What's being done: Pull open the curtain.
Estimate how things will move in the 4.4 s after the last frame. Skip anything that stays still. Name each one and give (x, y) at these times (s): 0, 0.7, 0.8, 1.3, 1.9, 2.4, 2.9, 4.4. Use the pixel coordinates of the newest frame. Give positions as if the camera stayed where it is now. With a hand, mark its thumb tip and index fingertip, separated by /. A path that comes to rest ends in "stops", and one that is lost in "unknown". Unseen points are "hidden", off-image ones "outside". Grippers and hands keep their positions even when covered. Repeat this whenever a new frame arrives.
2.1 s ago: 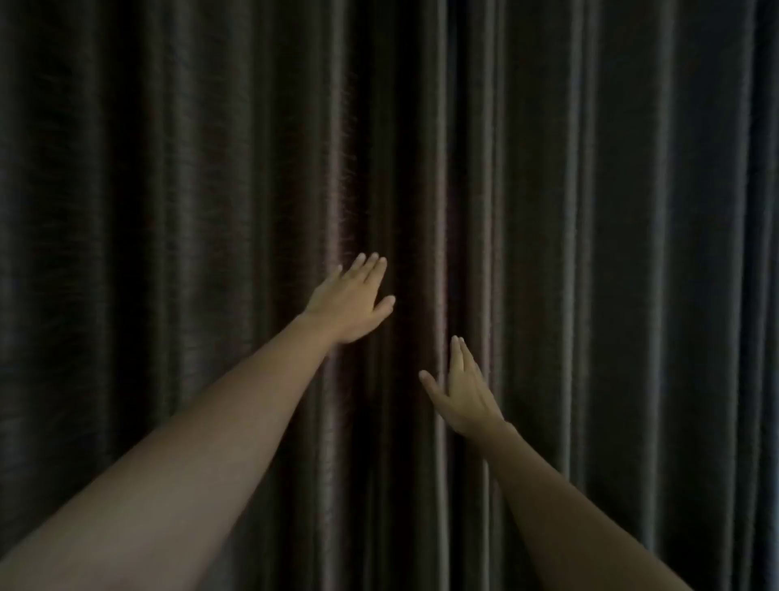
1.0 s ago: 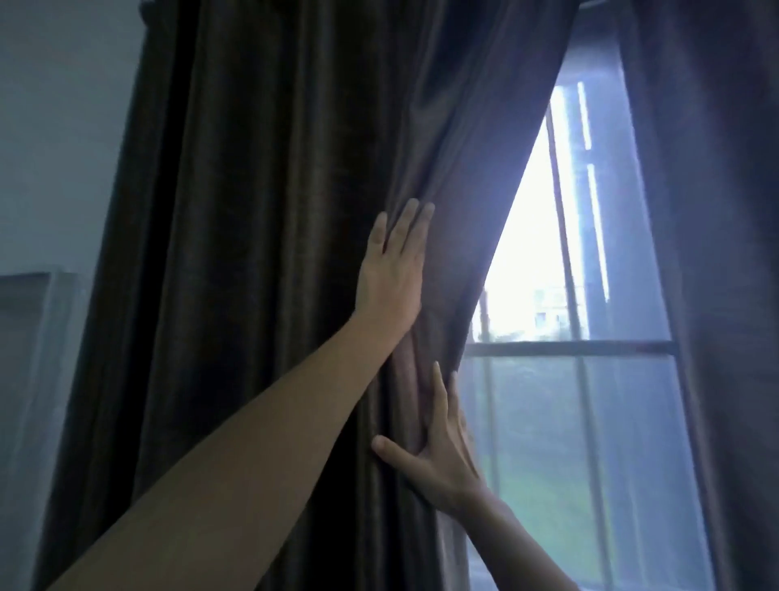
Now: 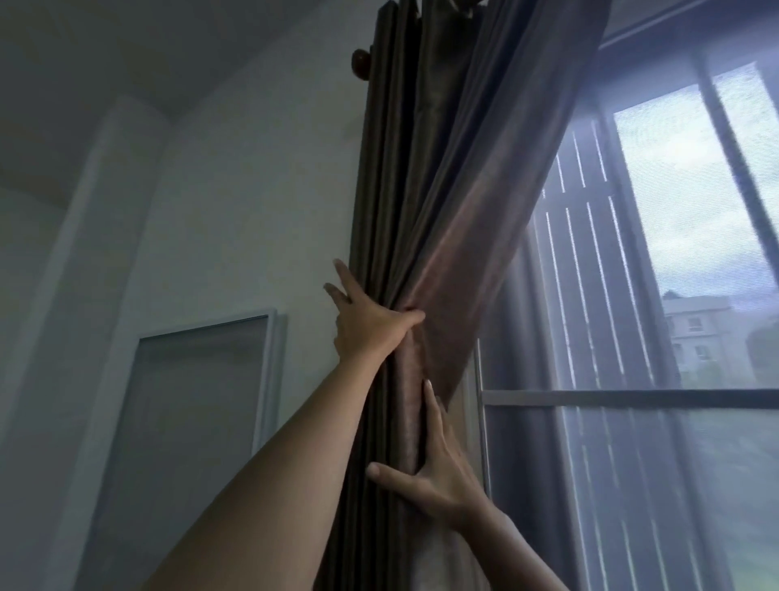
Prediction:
brown curtain panel: (414, 280) (355, 313) (362, 317) (463, 353) outside hidden hidden hidden
left hand: (424, 313)/(337, 260) (358, 329)/(340, 317) (369, 333)/(345, 323) (488, 377)/(405, 275) unknown
right hand: (363, 466)/(426, 372) (283, 469)/(351, 379) (295, 479)/(361, 385) (506, 573)/(525, 427) unknown

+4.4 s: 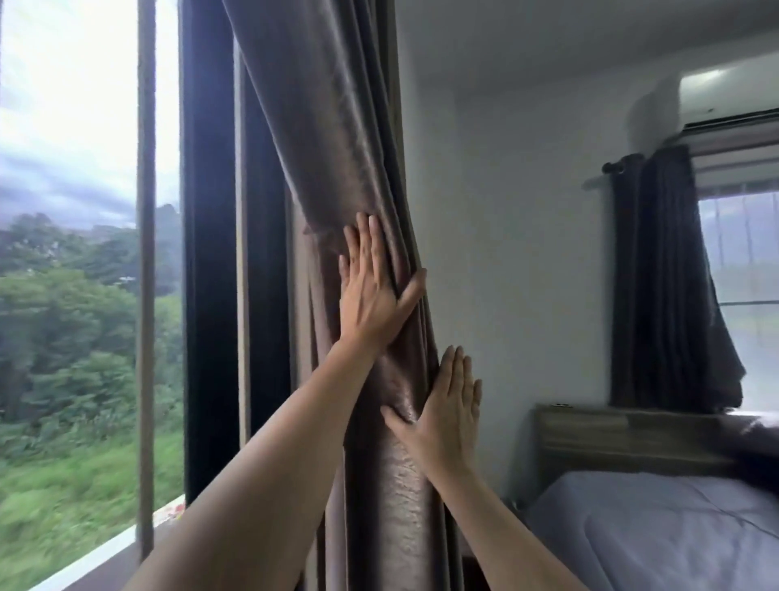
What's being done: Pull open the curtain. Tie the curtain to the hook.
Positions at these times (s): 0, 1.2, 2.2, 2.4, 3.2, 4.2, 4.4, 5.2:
brown curtain panel: (365, 280) (395, 287) (506, 355) (505, 392) (523, 452) (497, 477) (507, 471) (521, 471)
left hand: (424, 269)/(370, 214) (428, 302)/(404, 254) (400, 395)/(327, 380) (411, 456)/(326, 472) (436, 497)/(412, 487) (395, 549)/(375, 526) (370, 569)/(352, 553) (338, 471)/(331, 513)
right hand: (384, 407)/(454, 348) (386, 370)/(434, 328) (422, 452)/(388, 372) (413, 476)/(379, 395) (444, 540)/(374, 534) (437, 484)/(389, 501) (444, 477)/(422, 456) (347, 506)/(349, 437)

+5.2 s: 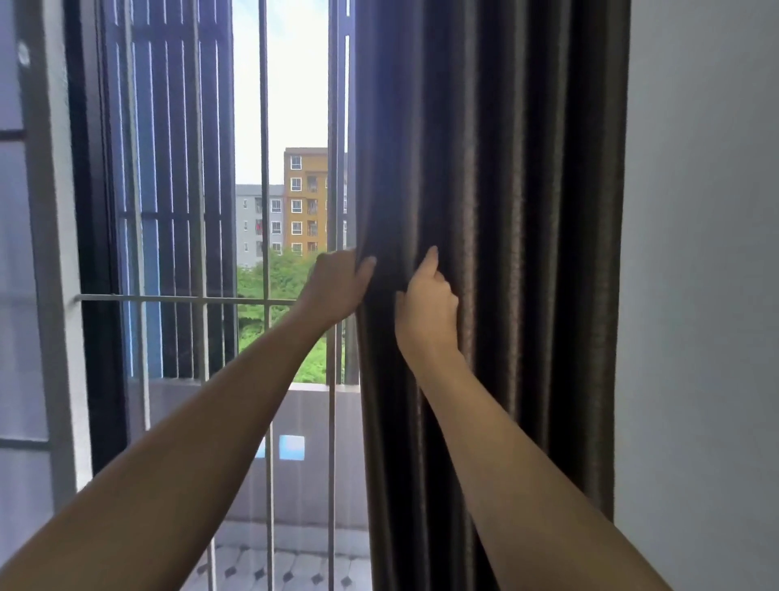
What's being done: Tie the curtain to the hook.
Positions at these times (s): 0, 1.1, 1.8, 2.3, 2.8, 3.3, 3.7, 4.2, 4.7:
brown curtain panel: (487, 292) (487, 344) (487, 352) (489, 349) (488, 354) (495, 348) (503, 349) (498, 346) (512, 342)
left hand: (370, 253)/(359, 278) (394, 366)/(396, 385) (380, 361)/(371, 372) (394, 360)/(384, 384) (401, 361)/(377, 380) (412, 361)/(395, 375) (455, 362)/(435, 389) (430, 365)/(414, 381) (470, 372)/(457, 389)
right hand: (406, 301)/(429, 254) (384, 441)/(393, 411) (428, 373)/(468, 332) (398, 442)/(394, 404) (428, 416)/(437, 378) (429, 445)/(424, 436) (426, 458)/(421, 448) (491, 400)/(529, 355) (447, 452)/(435, 425)

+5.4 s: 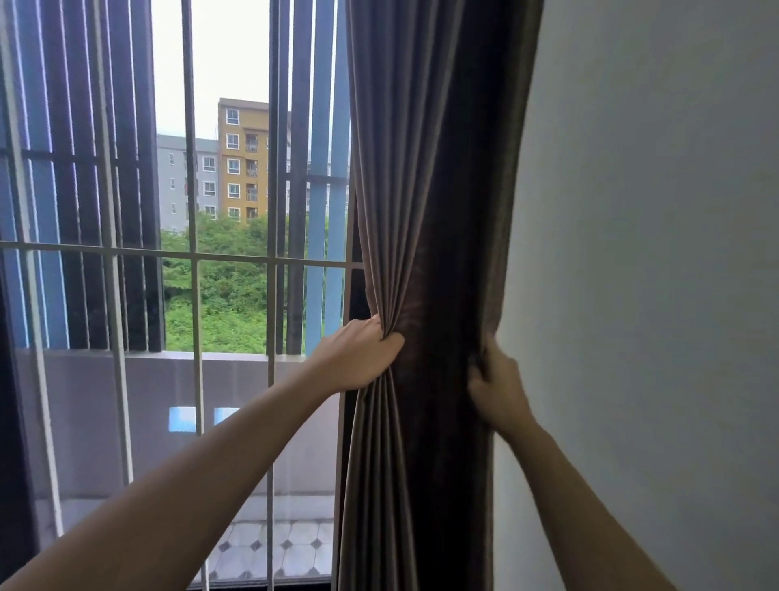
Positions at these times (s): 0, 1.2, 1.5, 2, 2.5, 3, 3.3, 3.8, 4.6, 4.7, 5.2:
brown curtain panel: (432, 292) (419, 303) (405, 292) (412, 298) (422, 300) (441, 303) (445, 299) (481, 332) (523, 339) (517, 342) (446, 338)
brown fabric tieback strap: hidden hidden hidden hidden hidden (455, 465) (455, 465) (453, 492) (451, 529) (434, 519) (345, 440)
left hand: (393, 335)/(377, 347) (395, 356)/(394, 358) (388, 360)/(384, 351) (392, 334)/(390, 328) (404, 340)/(399, 334) (419, 340)/(420, 330) (424, 337)/(428, 324) (456, 329)/(456, 344) (467, 468)/(465, 475) (452, 464)/(451, 469) (390, 414)/(365, 418)
right hand: (469, 369)/(460, 331) (443, 325)/(441, 318) (451, 310)/(426, 311) (458, 322)/(417, 327) (440, 359)/(404, 362) (363, 391)/(410, 357) (362, 386)/(408, 359) (457, 425)/(463, 401) (505, 410)/(508, 397) (498, 411)/(500, 394) (423, 420)/(428, 393)

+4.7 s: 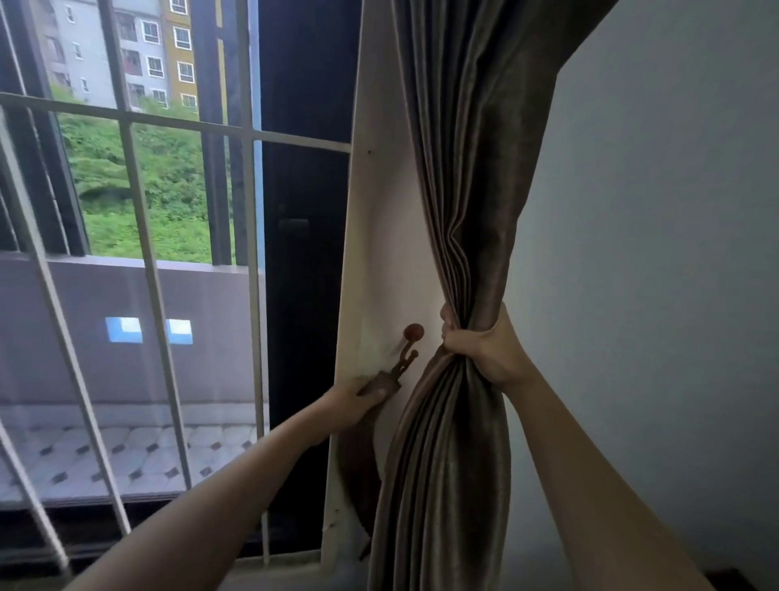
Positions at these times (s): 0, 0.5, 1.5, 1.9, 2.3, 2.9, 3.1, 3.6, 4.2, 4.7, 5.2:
brown curtain panel: (475, 256) (382, 247) (327, 222) (325, 212) (332, 213) (337, 235) (342, 231) (353, 229) (358, 223) stops
brown fabric tieback strap: (357, 457) (212, 382) (328, 467) (336, 378) (362, 369) (370, 378) (365, 369) (352, 362) (341, 374) (337, 378) (336, 383)
left hand: (387, 394)/(387, 399) (303, 342)/(264, 347) (367, 375)/(372, 403) (366, 381)/(385, 378) (383, 354)/(325, 350) (357, 337)/(336, 350) (363, 339)/(340, 352) (371, 345)/(346, 345) (345, 357)/(354, 321) (338, 356)/(347, 327) (320, 361)/(310, 367)
right hand: (439, 343)/(446, 321) (342, 352)/(357, 317) (285, 275)/(334, 230) (291, 263)/(297, 239) (303, 261)/(317, 231) (364, 318)/(372, 263) (385, 369)/(382, 353) (367, 337)/(371, 314) (323, 377)/(348, 323) stops

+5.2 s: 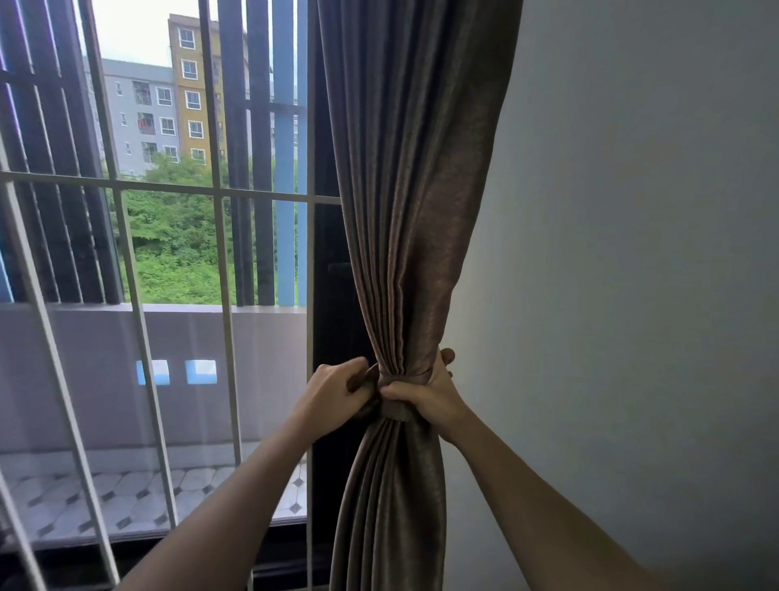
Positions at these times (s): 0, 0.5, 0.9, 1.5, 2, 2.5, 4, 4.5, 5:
brown curtain panel: (405, 262) (400, 269) (403, 264) (399, 265) (399, 268) (399, 268) (388, 267) (382, 272) (376, 278)
brown fabric tieback strap: (397, 396) (376, 388) (379, 390) (378, 396) (385, 398) (388, 398) (405, 376) (414, 380) (406, 378)
left hand: (372, 382)/(364, 388) (331, 378)/(331, 383) (330, 373)/(347, 361) (352, 400)/(333, 409) (353, 390)/(331, 406) (363, 381)/(337, 408) (417, 357)/(375, 338) (409, 357)/(378, 345) (400, 354)/(367, 341)
right hand: (381, 391)/(395, 352) (377, 396)/(390, 354) (379, 395)/(393, 351) (399, 400)/(397, 355) (432, 355)/(421, 353) (430, 383)/(428, 360) (426, 372)/(420, 377) (455, 391)/(458, 398) (458, 376)/(458, 365)

